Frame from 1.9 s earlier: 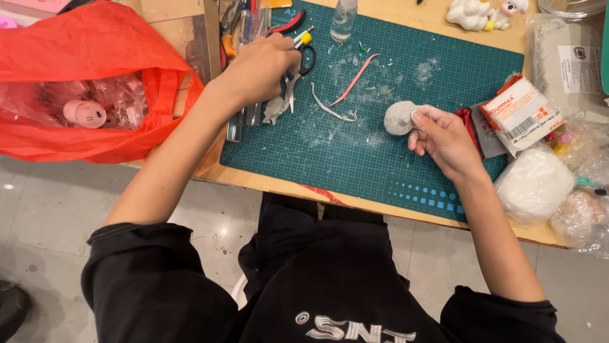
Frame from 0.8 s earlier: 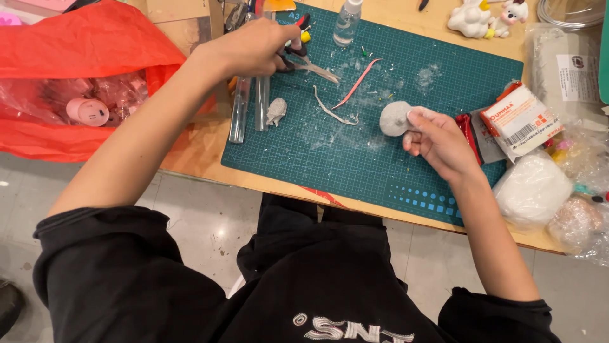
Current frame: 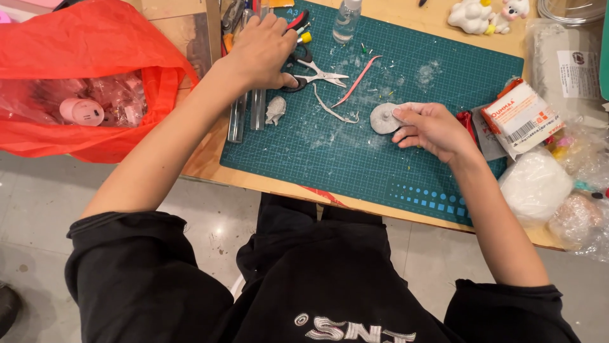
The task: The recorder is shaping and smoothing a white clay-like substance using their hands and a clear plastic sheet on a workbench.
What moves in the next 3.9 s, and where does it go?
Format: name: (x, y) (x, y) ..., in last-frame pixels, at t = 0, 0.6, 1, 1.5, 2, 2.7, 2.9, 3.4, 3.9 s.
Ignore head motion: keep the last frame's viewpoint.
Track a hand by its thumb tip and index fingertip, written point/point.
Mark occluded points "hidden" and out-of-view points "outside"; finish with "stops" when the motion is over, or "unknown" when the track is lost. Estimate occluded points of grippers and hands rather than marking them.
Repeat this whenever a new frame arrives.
black-handled scissors: (315, 75) (331, 74) (331, 74) (331, 74) (331, 74) (331, 74) (331, 74) (328, 84) hidden
small piece of white clay: (330, 111) (330, 111) (330, 111) (330, 111) (330, 111) (352, 80) (374, 72) (375, 64) (358, 66)
left hand: (293, 85)/(285, 45) (322, 108)/(329, 94) (378, 141)/(387, 106) (378, 141)/(386, 111) (351, 114)/(361, 99) (336, 83)/(337, 79) (357, 76)/(366, 67) (323, 84)/(321, 76) (339, 75)/(334, 66)
right hand: (398, 111)/(390, 117) (410, 116)/(414, 99) (394, 140)/(400, 112) (397, 142)/(403, 114) (398, 143)/(405, 117) (356, 87)/(340, 88) (383, 72)/(366, 71) (372, 64)/(361, 65) (356, 79)/(353, 82)

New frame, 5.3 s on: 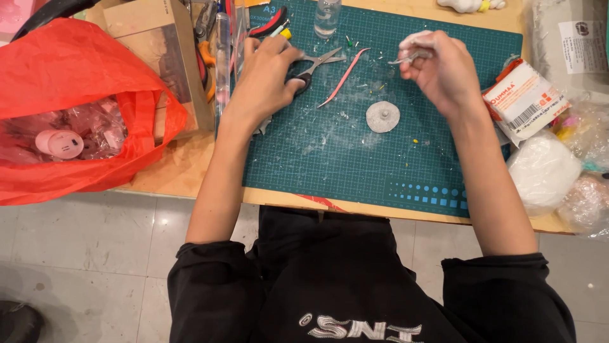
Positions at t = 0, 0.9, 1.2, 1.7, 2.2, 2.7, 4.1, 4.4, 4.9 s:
small piece of white clay: (411, 57) (394, 55) (386, 56) (335, 93) (313, 108) (294, 116) (378, 71) (417, 46) (407, 55)
rough lump of white clay: (264, 125) (264, 125) (264, 125) (264, 125) (256, 118) (272, 112) (267, 94) stops
left hand: (302, 83)/(299, 55) (381, 63)/(388, 51) (391, 66)/(386, 54) (326, 97)/(329, 85) (243, 126)/(259, 98) (276, 126)/(267, 103) (367, 76)/(377, 59) (401, 49)/(427, 19) (403, 52)/(402, 45)
right hand: (424, 36)/(408, 45) (400, 41)/(381, 32) (400, 39)/(376, 39) (335, 91)/(324, 75) (316, 94)/(310, 108) (297, 107)/(280, 109) (384, 70)/(367, 68) (429, 39)/(410, 29) (425, 42)/(393, 49)

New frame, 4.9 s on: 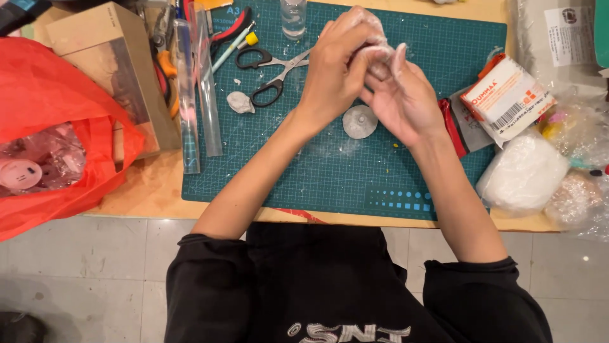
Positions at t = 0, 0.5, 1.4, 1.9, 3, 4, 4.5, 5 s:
small piece of white clay: (387, 56) (384, 66) (389, 74) (393, 72) hidden hidden hidden hidden
left hand: (381, 56)/(379, 50) (377, 73)/(382, 56) (380, 83)/(395, 54) (383, 75)/(400, 47) (472, 99)/(474, 8) (477, 183)/(500, 89) (455, 124)/(471, 41) (482, 193)/(523, 90)
right hand: (405, 45)/(370, 52) (395, 60)/(363, 62) (404, 62)/(371, 66) (400, 68)/(376, 78) (475, 96)/(410, 21) (466, 103)/(402, 54) (496, 101)/(406, 44) (473, 102)/(399, 44)

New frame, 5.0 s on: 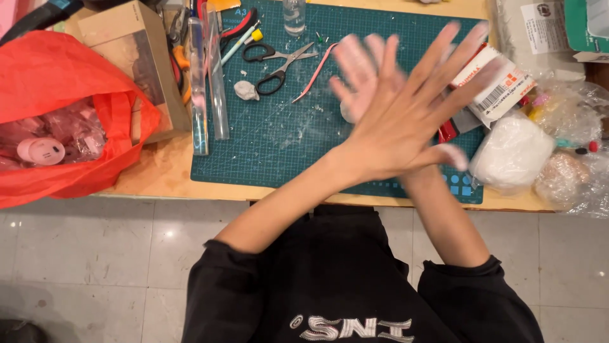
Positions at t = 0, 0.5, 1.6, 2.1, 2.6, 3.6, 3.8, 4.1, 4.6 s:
round clay disc with center knob: (352, 110) (352, 110) (352, 110) (352, 110) (352, 110) (363, 108) (363, 108) (363, 108) (373, 81)
clear gridded plastic plate: hidden hidden hidden hidden hidden (327, 177) (325, 171) (332, 154) (331, 153)
left hand: (461, 149)/(484, 54) (449, 82)/outside (323, 158)/(320, 144) (324, 162)/(326, 149) (277, 121)/(272, 93) (280, 178)/(266, 126) (280, 172)/(266, 121) (284, 158)/(267, 107) (276, 143)/(267, 112)
right hand: (444, 65)/(381, 30) (421, 73)/(344, 55) unknown

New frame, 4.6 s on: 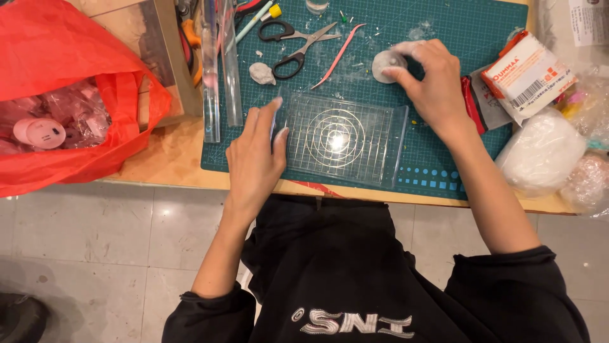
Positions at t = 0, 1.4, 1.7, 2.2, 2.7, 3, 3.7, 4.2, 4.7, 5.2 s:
round clay disc with center knob: (389, 67) (410, 51) (407, 54) (403, 59) (397, 63) (397, 64) (395, 68) (401, 61) (396, 71) (404, 63)
clear gridded plastic plate: (340, 142) (327, 140) stops
left hand: (283, 130)/(275, 96) (395, 28)/(397, 43) (398, 35)/(394, 54) (400, 31)/(392, 56) (404, 34)/(397, 52) (404, 34)/(397, 51) (402, 44)/(405, 45) (394, 36)/(397, 44) (396, 49)/(394, 57) (394, 46)/(388, 61)
right hand: (387, 73)/(395, 53) (429, 54)/(411, 45) (426, 55)/(411, 45) (421, 60)/(408, 49) (411, 66)/(410, 37) (418, 59)/(410, 37) (413, 61)/(410, 49) (421, 56)/(418, 44) (424, 54)/(405, 42) (427, 53)/(409, 50)

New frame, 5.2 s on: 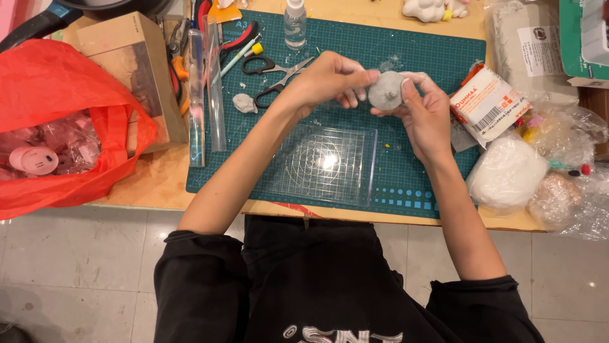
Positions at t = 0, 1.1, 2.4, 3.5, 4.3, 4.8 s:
round clay disc with center knob: (386, 91) (377, 99) (375, 97) (380, 95) stops
left hand: (375, 76)/(371, 89) (378, 80)/(377, 87) (376, 81)/(379, 58) (380, 81)/(376, 89) stops
right hand: (405, 83)/(390, 80) (393, 92)/(383, 78) (391, 93)/(384, 71) (398, 90)/(391, 76) stops

